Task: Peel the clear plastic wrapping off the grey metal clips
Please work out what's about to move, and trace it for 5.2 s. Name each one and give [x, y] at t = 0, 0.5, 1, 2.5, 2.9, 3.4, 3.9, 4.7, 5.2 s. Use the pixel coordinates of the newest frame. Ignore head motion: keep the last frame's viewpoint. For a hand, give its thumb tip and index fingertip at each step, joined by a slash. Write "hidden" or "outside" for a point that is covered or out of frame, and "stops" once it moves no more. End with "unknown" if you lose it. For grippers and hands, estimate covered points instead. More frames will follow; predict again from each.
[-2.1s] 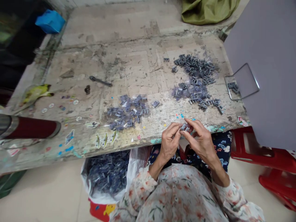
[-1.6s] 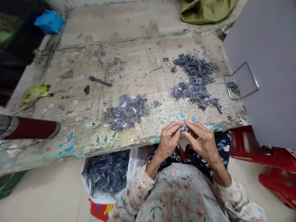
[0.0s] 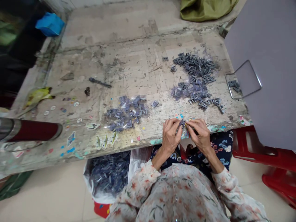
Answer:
grey metal clip in clear wrapper: [183, 124] [182, 125] [180, 125] [150, 113] stops
clear plastic wrapper: hidden hidden hidden [184, 113] [188, 122] stops
grey metal clip: hidden hidden hidden hidden hidden [206, 110] [202, 120] [192, 122] [188, 123]
left hand: [181, 126]/[184, 123] [181, 128]/[185, 124] [178, 126]/[182, 123] [180, 115]/[183, 112] [189, 124]/[190, 125] stops
right hand: [188, 127]/[184, 123] [187, 127]/[183, 125] [188, 126]/[184, 124] [190, 112]/[187, 112] [191, 123]/[189, 120] [206, 113]/[205, 111] [203, 120]/[205, 114] [198, 130]/[193, 124] [192, 131]/[186, 125]

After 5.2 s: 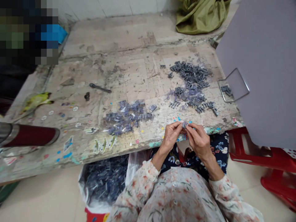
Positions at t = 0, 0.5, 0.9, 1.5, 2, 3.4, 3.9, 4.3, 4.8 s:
clear plastic wrapper: [184, 126] [185, 126] [185, 127] [185, 126] [186, 124] [147, 111] hidden hidden hidden
grey metal clip: [185, 125] [186, 125] [185, 127] [186, 126] [186, 124] [147, 111] hidden hidden hidden
grey metal clip: hidden hidden hidden hidden hidden [172, 109] [198, 118] [195, 122] [195, 122]
clear plastic wrapper: hidden hidden hidden hidden hidden hidden hidden [183, 105] [182, 116]
left hand: [186, 124]/[188, 127] [185, 125]/[188, 127] [184, 127]/[189, 128] [185, 127]/[186, 133] [184, 124]/[188, 124] [151, 116]/[154, 107] [185, 118]/[187, 111] [185, 112]/[188, 109] [186, 121]/[186, 123]
right hand: [189, 132]/[183, 127] [188, 130]/[187, 124] [186, 131]/[184, 124] [186, 129]/[185, 126] [191, 128]/[186, 122] [174, 112]/[169, 108] [198, 118]/[198, 116] [200, 124]/[194, 117] [196, 124]/[193, 121]

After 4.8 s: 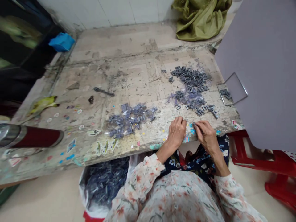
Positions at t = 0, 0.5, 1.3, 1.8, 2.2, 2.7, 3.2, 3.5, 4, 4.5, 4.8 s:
grey metal clip: [194, 125] [190, 127] [190, 131] [187, 133] [188, 129] [186, 133] [185, 134] [186, 135] [184, 137] [184, 138] [184, 128]
clear plastic wrapper: [182, 119] [186, 129] [186, 131] [186, 133] [186, 131] [186, 134] [185, 135] [185, 135] [184, 137] [184, 138] [184, 128]
left hand: [185, 124]/[186, 126] [188, 126]/[188, 128] [187, 128]/[187, 130] [188, 129]/[187, 132] [189, 130]/[187, 131] [188, 131]/[188, 134] [188, 132]/[188, 134] [186, 133]/[187, 136] [185, 137]/[186, 138] [185, 136]/[186, 141] [183, 129]/[186, 130]
right hand: [196, 127]/[193, 123] [193, 131]/[191, 128] [193, 135]/[191, 131] [192, 138]/[187, 132] [190, 135]/[188, 132] [190, 140]/[186, 134] [190, 141]/[185, 135] [188, 140]/[187, 128] [187, 142]/[183, 133] [188, 142]/[184, 135] [190, 133]/[186, 127]

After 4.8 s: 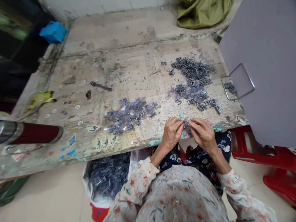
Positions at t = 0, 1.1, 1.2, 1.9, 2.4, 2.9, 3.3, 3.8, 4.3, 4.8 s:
grey metal clip: [186, 123] [183, 126] [176, 122] [165, 117] [156, 113] stops
clear plastic wrapper: [186, 123] [183, 126] [176, 122] hidden hidden hidden hidden hidden hidden hidden
grey metal clip: hidden hidden hidden [184, 109] [195, 119] [196, 122] [189, 126] [188, 124] [195, 121] [193, 122]
clear plastic wrapper: hidden hidden hidden [161, 95] [184, 115] [186, 124] [186, 127] [186, 124] stops
left hand: [184, 124]/[187, 125] [182, 127]/[186, 127] [174, 122]/[177, 119] [167, 101]/[167, 96] [185, 112]/[186, 116] [189, 122]/[188, 125] [191, 126]/[189, 132] [190, 124]/[192, 126] [188, 123]/[188, 123] [190, 123]/[189, 124]
right hand: [192, 129]/[187, 123] [188, 128]/[187, 128] [187, 124]/[186, 124] [183, 109]/[181, 105] [196, 117]/[195, 117] [197, 120]/[197, 119] [193, 129]/[187, 124] [190, 126]/[187, 124] [203, 129]/[194, 122] [197, 126]/[194, 121]

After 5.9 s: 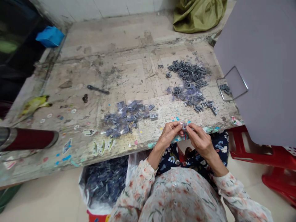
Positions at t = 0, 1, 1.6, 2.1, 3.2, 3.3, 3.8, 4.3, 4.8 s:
grey metal clip: [185, 128] [186, 128] [186, 128] [185, 128] [184, 127] [184, 127] [185, 126] [157, 111] [159, 106]
clear plastic wrapper: [184, 128] [185, 128] [185, 129] [184, 128] [184, 127] [184, 127] [185, 126] [157, 111] hidden
left hand: [186, 125]/[186, 129] [186, 127]/[187, 129] [186, 127]/[186, 132] [184, 128]/[187, 129] [183, 127]/[186, 126] [183, 127]/[186, 125] [184, 129]/[186, 128] [157, 113]/[158, 105] [180, 120]/[183, 118]
right hand: [191, 135]/[185, 128] [186, 133]/[186, 122] [187, 133]/[185, 123] [186, 132]/[183, 125] [189, 129]/[185, 125] [188, 129]/[185, 126] [188, 128]/[185, 128] [192, 119]/[190, 118] [191, 98]/[190, 99]

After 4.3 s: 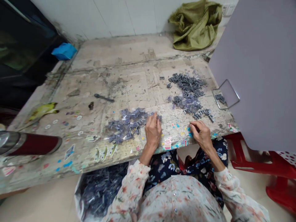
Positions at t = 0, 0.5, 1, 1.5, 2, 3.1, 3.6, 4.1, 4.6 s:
clear plastic wrapper: hidden [190, 107] [181, 127] [180, 129] [181, 127] [182, 129] stops
grey metal clip: hidden hidden hidden hidden [203, 112] [183, 129] [183, 129] [183, 128] [183, 131]
left hand: [159, 120]/[159, 112] [180, 127]/[183, 124] [179, 125]/[181, 129] [180, 127]/[182, 130] [182, 127]/[182, 129] [184, 128]/[185, 128] [184, 128]/[185, 130] [183, 129]/[185, 130] [183, 131]/[185, 131]
right hand: [191, 126]/[189, 125] [189, 106]/[188, 108] [185, 126]/[183, 124] [183, 127]/[182, 127] [203, 115]/[199, 110] [186, 134]/[182, 131] [185, 135]/[181, 132] [185, 133]/[182, 132] [184, 134]/[182, 128]

